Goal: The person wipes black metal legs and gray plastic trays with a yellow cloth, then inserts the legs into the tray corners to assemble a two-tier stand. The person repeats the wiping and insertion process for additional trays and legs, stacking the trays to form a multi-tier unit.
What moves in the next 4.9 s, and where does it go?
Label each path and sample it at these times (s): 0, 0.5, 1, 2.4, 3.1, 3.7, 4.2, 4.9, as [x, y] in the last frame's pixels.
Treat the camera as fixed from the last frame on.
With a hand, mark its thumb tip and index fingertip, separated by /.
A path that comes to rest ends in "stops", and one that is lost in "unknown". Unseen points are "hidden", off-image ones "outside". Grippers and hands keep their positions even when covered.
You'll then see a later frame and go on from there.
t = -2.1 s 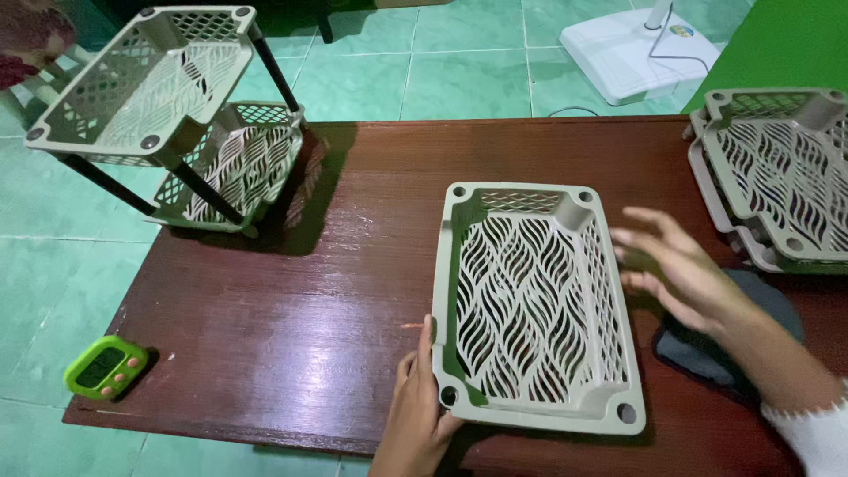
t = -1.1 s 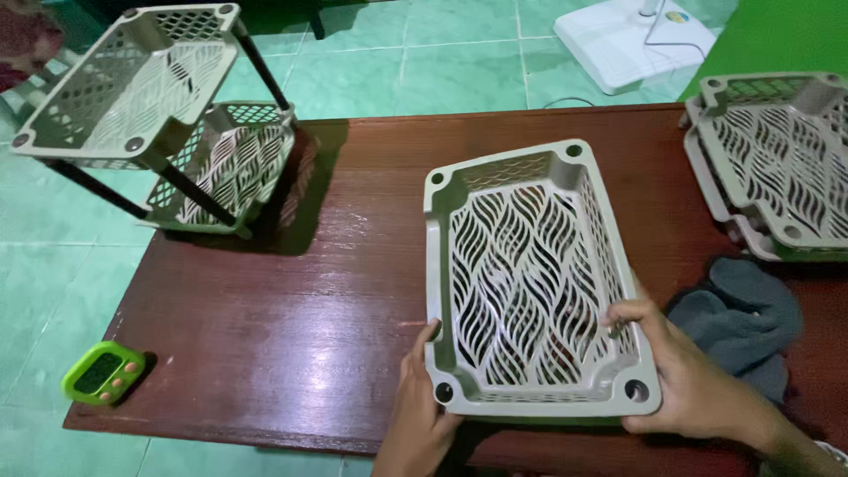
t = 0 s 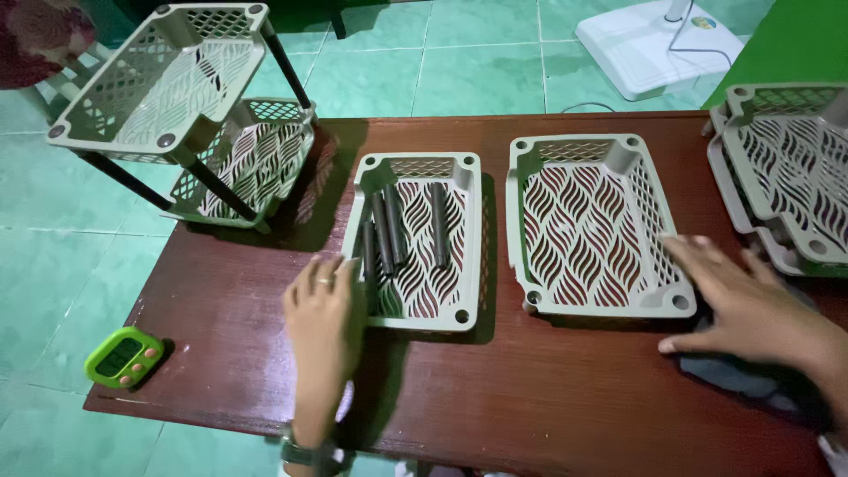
gray plastic tray: [594, 228] [597, 228] [624, 309] [629, 318] [626, 316] [632, 322] [640, 338] [639, 337]
dark gray and yellow cloth: [749, 371] [767, 336] [594, 313] [654, 322] [669, 294] [671, 274] [616, 270] [707, 260]
left hand: [367, 291]/[356, 260] [580, 294]/[553, 280] [530, 326]/[522, 274] [516, 310]/[530, 262] [518, 312]/[533, 265] [523, 313]/[536, 266] [526, 315]/[524, 255] [528, 316]/[529, 262]
right hand: [665, 340]/[666, 236] [726, 346]/[718, 290] [549, 374]/[523, 314] [621, 384]/[565, 344] [638, 357]/[580, 323] [630, 326]/[588, 300] [598, 333]/[548, 267] [680, 317]/[635, 258]

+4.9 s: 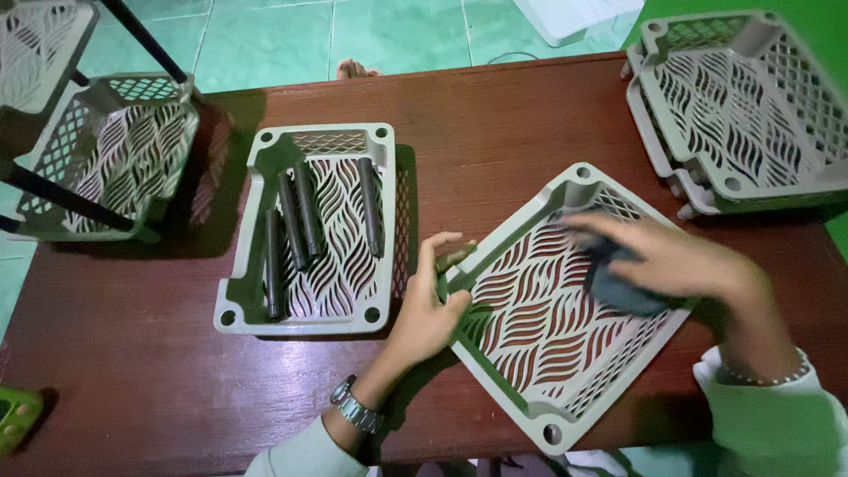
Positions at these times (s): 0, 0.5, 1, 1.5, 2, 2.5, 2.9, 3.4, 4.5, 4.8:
gray plastic tray: [572, 302] [574, 297] [569, 291] [570, 286] [571, 283] [577, 281] [563, 272] [558, 268] [567, 281] [562, 275]
dark gray and yellow cloth: [620, 276] [586, 221] [528, 349] [512, 306] [489, 319] [560, 302] [527, 330] [574, 226] [570, 301] [535, 328]
left hand: [462, 295]/[457, 238] [461, 289]/[456, 239] [453, 283]/[451, 246] [443, 258]/[452, 247] [414, 266]/[440, 240] [464, 288]/[459, 239] [454, 280]/[449, 232] [455, 287]/[460, 237] [452, 281]/[466, 265] [448, 280]/[462, 264]
right hand: [611, 273]/[565, 217] [576, 261]/[555, 178] [550, 388]/[479, 308] [519, 334]/[472, 258] [503, 359]/[438, 288] [548, 310]/[530, 248] [540, 357]/[476, 324] [570, 240]/[522, 201] [566, 280]/[559, 232] [513, 343]/[478, 291]

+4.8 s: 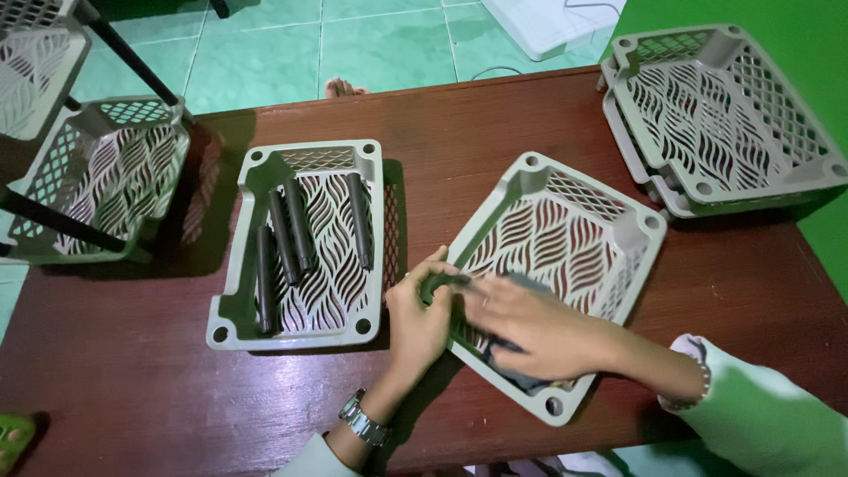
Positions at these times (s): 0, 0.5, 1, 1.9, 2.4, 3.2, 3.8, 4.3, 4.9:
gray plastic tray: [547, 281] [551, 280] [552, 290] [556, 292] [549, 293] [569, 226] [506, 227] [511, 227] [526, 248]
dark gray and yellow cloth: [523, 334] [578, 267] [586, 289] [565, 272] [532, 340] [472, 292] [432, 336] [552, 200] [555, 391]
left hand: [438, 290]/[451, 273] [443, 290]/[453, 275] [446, 292]/[454, 278] [447, 293]/[455, 274] [556, 469]/[539, 405] [404, 266]/[437, 275] [364, 245]/[394, 248] [396, 260]/[429, 251] [390, 259]/[422, 249]
right hand: [503, 349]/[467, 299] [576, 277]/[551, 239] [606, 288]/[590, 266] [548, 244]/[549, 214] [531, 364]/[502, 309] [486, 345]/[479, 284] [462, 410]/[441, 357] [565, 222]/[528, 188] [582, 424]/[554, 390]

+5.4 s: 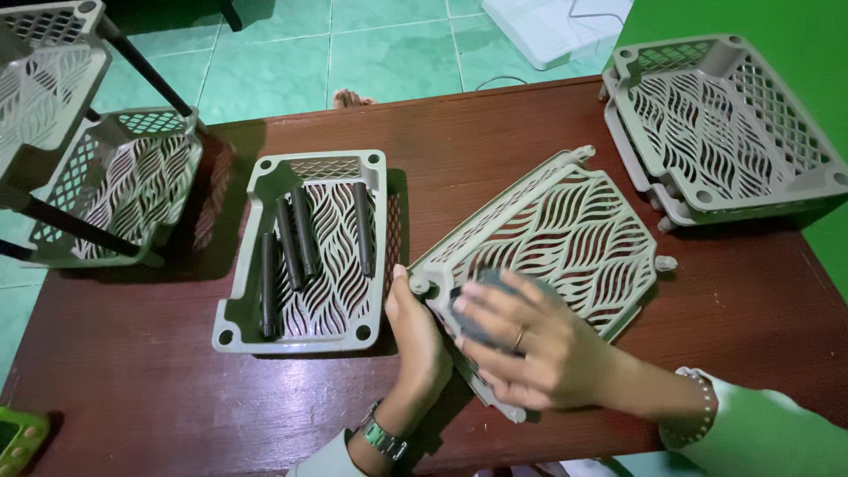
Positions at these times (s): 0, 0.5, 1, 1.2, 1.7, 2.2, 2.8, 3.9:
gray plastic tray: [541, 265] [546, 278] [537, 280] [540, 259] [519, 268] [530, 246] [547, 232] [520, 247]
dark gray and yellow cloth: [497, 305] [515, 269] [592, 199] [488, 310] [640, 236] [535, 347] [547, 282] [605, 293]
left hand: [399, 272]/[435, 278] [403, 274]/[431, 275] [403, 272]/[438, 276] [395, 266]/[429, 269] [383, 270]/[414, 262] [391, 273]/[421, 262] [428, 275]/[481, 258] [400, 276]/[433, 262]
right hand: [482, 349]/[472, 323] [476, 248]/[484, 228] [584, 158]/[589, 143] [478, 311]/[473, 272] [636, 209]/[627, 191] [519, 377]/[513, 361] [522, 320]/[534, 276] [599, 297]/[614, 266]

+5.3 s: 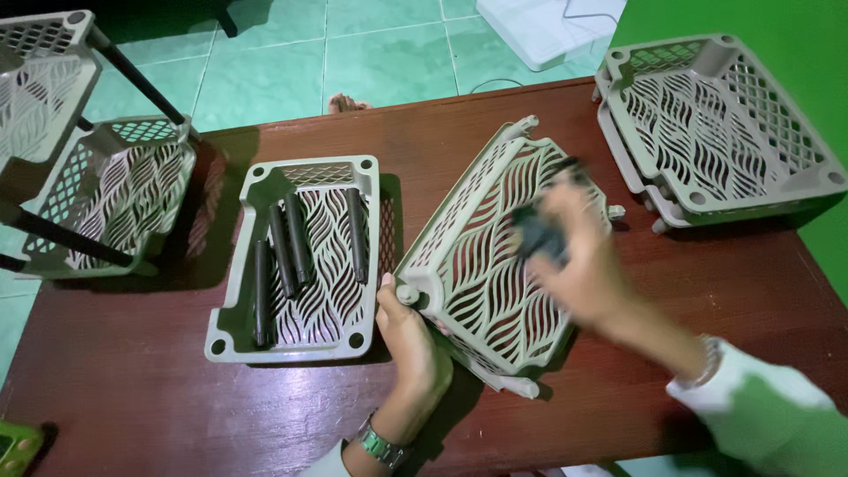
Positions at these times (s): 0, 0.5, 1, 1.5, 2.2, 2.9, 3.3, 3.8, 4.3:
gray plastic tray: [504, 258] [510, 244] [511, 278] [518, 287] [518, 290] [484, 300] stops
dark gray and yellow cloth: [543, 228] [605, 175] [564, 222] [513, 332] [502, 307] [497, 305] [473, 330] [469, 318] [486, 282]
black metal leg: [358, 236] [358, 236] [358, 236] [358, 236] [358, 236] [358, 236] [352, 224] [505, 243] [507, 256]
left hand: [383, 279]/[414, 286] [423, 285]/[452, 284] [585, 436]/[537, 371] [517, 377]/[446, 281] [436, 341]/[411, 273] [401, 317]/[375, 272] [352, 263]/[353, 244] [472, 294]/[479, 265] [475, 295]/[491, 286]
right hand: [530, 242]/[539, 212] [586, 198]/[627, 152] [584, 236]/[561, 198] [543, 381]/[475, 319] [486, 331]/[460, 269] [498, 305]/[456, 265] [496, 350]/[448, 308] [480, 331]/[461, 297] [524, 297]/[486, 264]

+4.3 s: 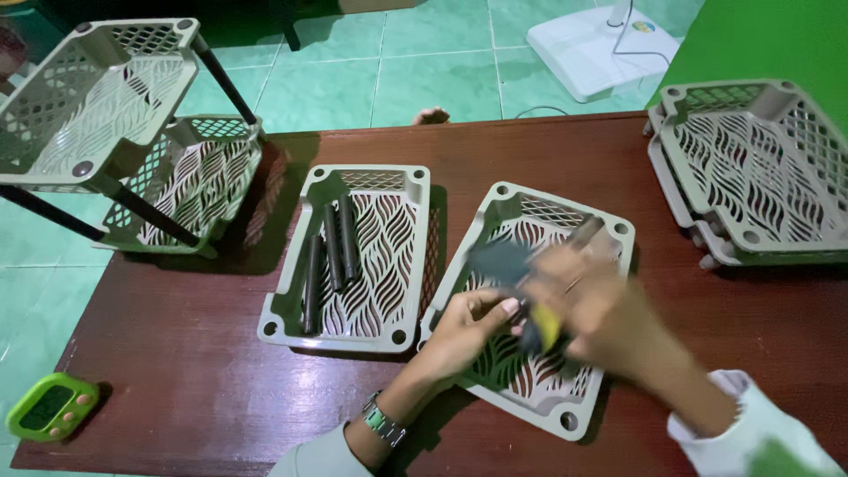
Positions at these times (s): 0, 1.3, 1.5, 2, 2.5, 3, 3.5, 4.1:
dark gray and yellow cloth: [527, 294] [582, 255] [555, 271] [574, 260] [566, 264] [571, 271] [538, 291] [557, 295]
black metal leg: [550, 272] [543, 285] [542, 290] [539, 291] [528, 283] [540, 275] [533, 283] [525, 292]
left hand: [515, 306]/[530, 300] [520, 323]/[497, 283] [519, 314]/[506, 284] [500, 295]/[516, 298] [512, 310]/[506, 285] [505, 276]/[500, 285] [498, 277]/[492, 294] [518, 307]/[514, 289]
right hand: [564, 313]/[530, 276] [603, 275]/[575, 242] [575, 275]/[554, 255] [599, 268]/[568, 244] [605, 280]/[569, 248] [608, 282]/[577, 254] [555, 304]/[538, 285] [576, 289]/[557, 266]

